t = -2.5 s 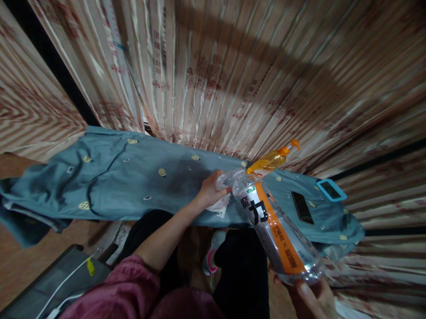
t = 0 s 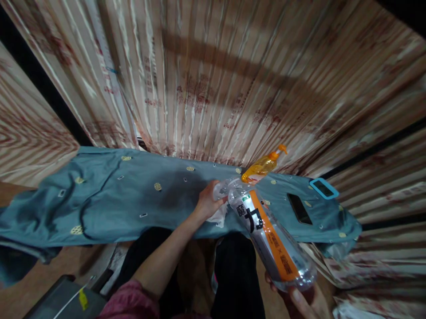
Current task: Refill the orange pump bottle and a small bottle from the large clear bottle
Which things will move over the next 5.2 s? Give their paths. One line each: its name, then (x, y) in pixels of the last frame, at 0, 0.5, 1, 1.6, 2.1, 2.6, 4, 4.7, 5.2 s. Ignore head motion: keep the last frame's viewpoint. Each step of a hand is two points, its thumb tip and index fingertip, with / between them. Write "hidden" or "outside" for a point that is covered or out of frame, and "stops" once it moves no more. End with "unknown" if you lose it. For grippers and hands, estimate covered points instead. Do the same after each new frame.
left hand: (225, 198)/(222, 185) (224, 198)/(222, 185) (229, 198)/(225, 185) (228, 196)/(225, 185) (228, 198)/(226, 186) (231, 198)/(224, 181) (232, 192)/(229, 182) stops

